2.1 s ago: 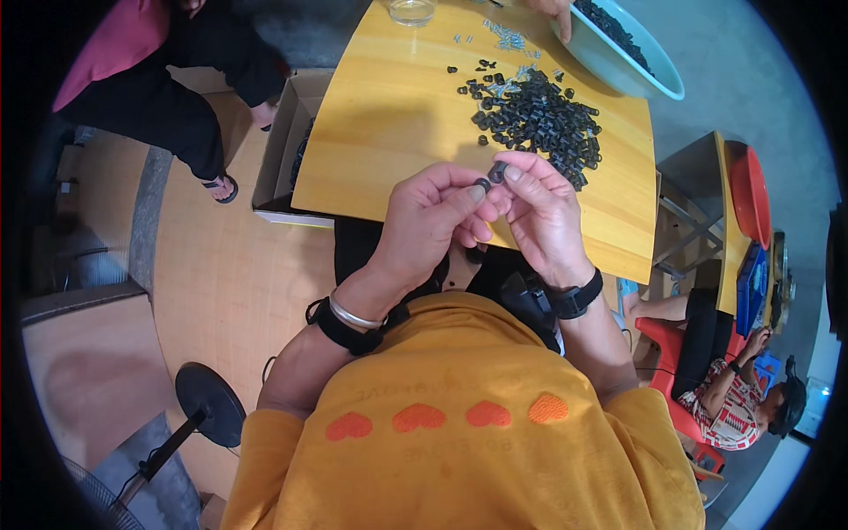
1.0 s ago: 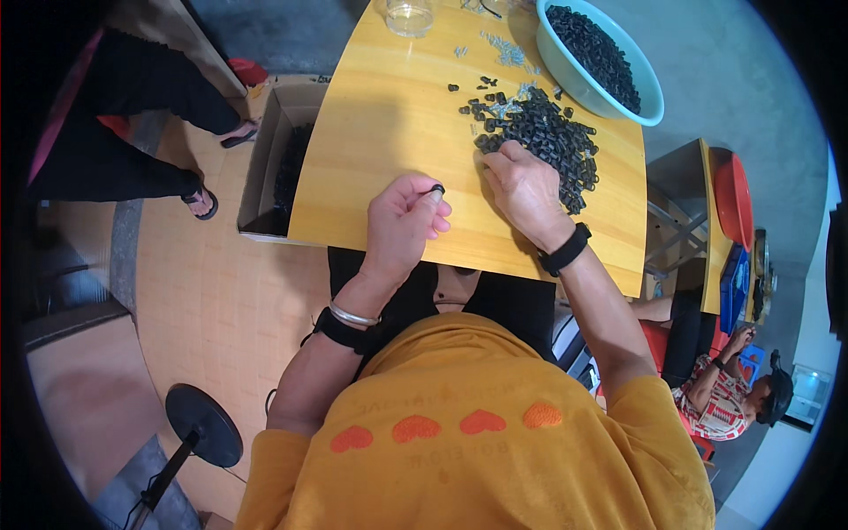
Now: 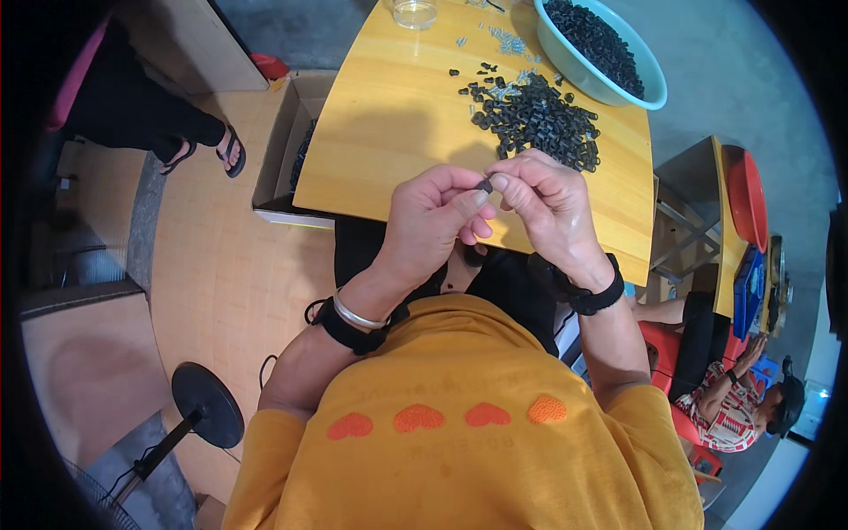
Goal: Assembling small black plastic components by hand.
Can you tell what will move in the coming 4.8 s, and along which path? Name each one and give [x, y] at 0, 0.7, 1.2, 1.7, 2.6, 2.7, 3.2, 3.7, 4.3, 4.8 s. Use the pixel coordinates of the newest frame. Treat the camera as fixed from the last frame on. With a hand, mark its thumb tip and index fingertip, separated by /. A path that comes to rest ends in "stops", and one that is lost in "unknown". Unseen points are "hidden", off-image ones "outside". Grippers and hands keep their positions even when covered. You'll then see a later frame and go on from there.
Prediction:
black plastic cord-lock body: [484, 187] [471, 185] [469, 192] [466, 193] [469, 205] [468, 205] [474, 203] [480, 204] [473, 206] [470, 214]
small black plastic plunger: [490, 176] [476, 171] [468, 179] [467, 183] [468, 195] [468, 194] [475, 191] [482, 195] [476, 197] [469, 205]
left hand: [480, 193]/[484, 185] [465, 174]/[475, 181] [466, 182]/[473, 187] [461, 185]/[467, 194] [462, 195]/[465, 207] [461, 192]/[468, 206] [466, 193]/[476, 206] [473, 204]/[483, 207] [467, 199]/[476, 211] [462, 204]/[468, 216]
right hand: [499, 182]/[494, 179] [484, 171]/[481, 166] [476, 180]/[474, 179] [469, 203]/[470, 181] [464, 220]/[471, 189] [465, 218]/[471, 188] [471, 216]/[479, 182] [491, 196]/[484, 194] [479, 209]/[478, 195] [461, 231]/[470, 199]

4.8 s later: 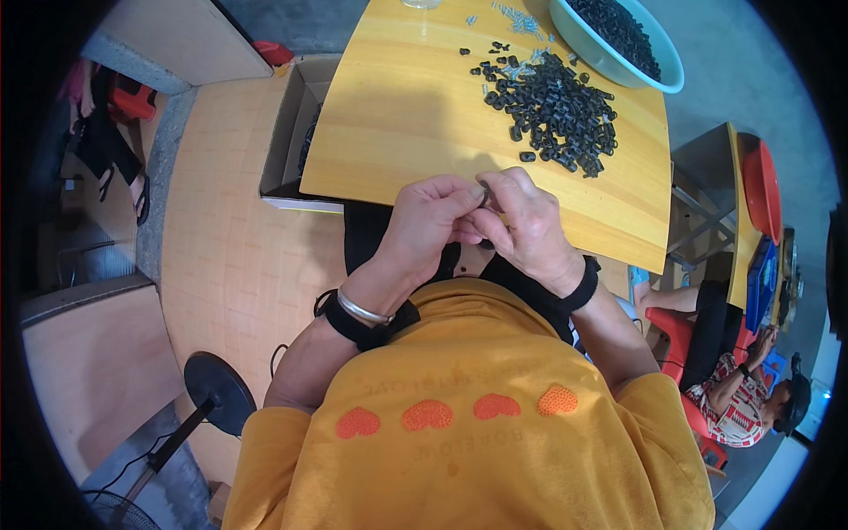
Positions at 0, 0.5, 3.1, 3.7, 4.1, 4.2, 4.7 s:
black plastic cord-lock body: [485, 197] [479, 193] [393, 98] stops
black plastic cord-lock body: [527, 156] [527, 156] [462, 135] [469, 130] [475, 142] [477, 146] [479, 149]
left hand: [476, 187]/[483, 200] [468, 179]/[478, 194] [461, 141]/[466, 135] [468, 137]/[477, 130] [475, 148]/[481, 142] [476, 152]/[482, 146] [482, 157]/[490, 143]
right hand: [476, 215]/[485, 182] [472, 206]/[475, 175] [491, 86]/[501, 90] [487, 113]/[481, 110] [491, 134]/[486, 130] [492, 137]/[487, 132] [492, 143]/[476, 130]

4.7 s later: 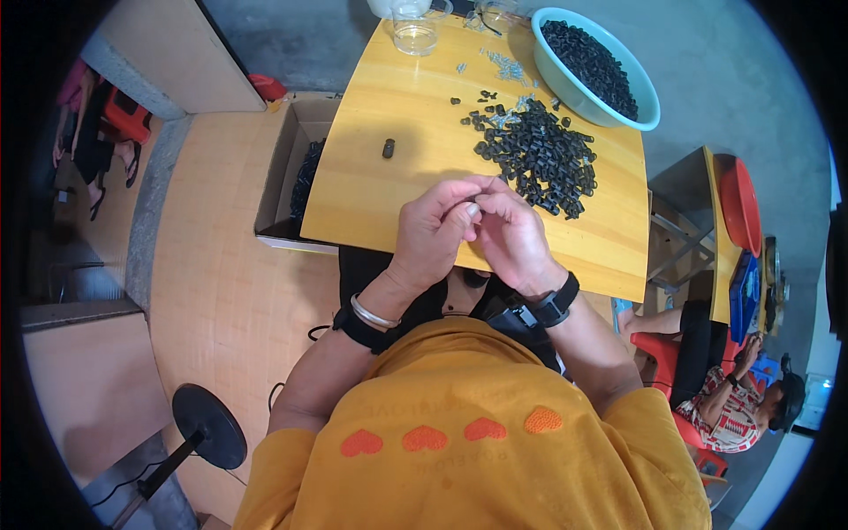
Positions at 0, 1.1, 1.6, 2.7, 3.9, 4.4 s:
black plastic cord-lock body: [470, 200] [447, 174] [418, 160] [464, 204] [493, 222] [485, 229]
small black plastic plunger: hidden hidden [469, 158] [470, 199] [499, 210] [487, 215]
left hand: [473, 208]/[480, 194] [449, 184]/[454, 181] [412, 157]/[421, 158] [454, 199]/[463, 195] [489, 225]/[493, 218] [483, 214]/[487, 219]
right hand: [483, 195]/[468, 182] [487, 134]/[490, 133] [475, 169]/[474, 164] [477, 194]/[462, 195] [506, 216]/[502, 205] [495, 217]/[489, 208]

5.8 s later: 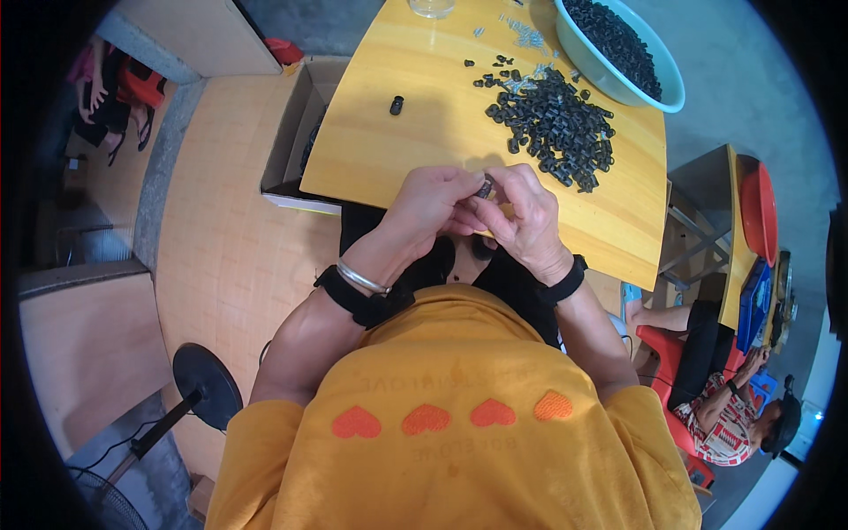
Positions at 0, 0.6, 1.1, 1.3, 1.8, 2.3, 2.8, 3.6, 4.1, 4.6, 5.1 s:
black plastic cord-lock body: [484, 189] [482, 193] [396, 133] [395, 131] stops
black plastic cord-lock body: [513, 146] [513, 146] [513, 146] [513, 146] [495, 152] [490, 169] [495, 170] [474, 158] [453, 131] [457, 137] [456, 140]
left hand: [480, 176]/[483, 195] [474, 180]/[482, 197] [397, 130]/[391, 136] [394, 111]/[383, 114] [447, 154]/[449, 146] [475, 163]/[488, 171] [481, 166]/[483, 178] [471, 161]/[477, 156] [451, 132]/[459, 132] [454, 141]/[465, 138] [456, 149]/[465, 146]
right hand: [476, 203]/[490, 174] [475, 205]/[484, 183] [530, 170]/[532, 167] [526, 156]/[528, 153] [499, 162]/[498, 160] [496, 181]/[489, 159] [496, 184]/[495, 164] [478, 180]/[464, 174] [570, 127]/[570, 124] [558, 65]/[554, 62] [527, 48]/[525, 48]

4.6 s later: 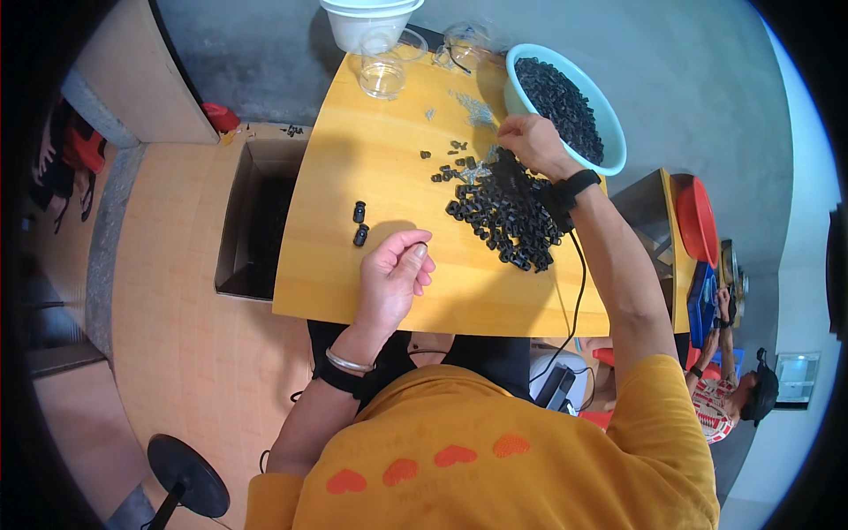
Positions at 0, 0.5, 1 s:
right hand: [507, 141]/[503, 137] [475, 122]/[471, 122] [481, 139]/[480, 138]

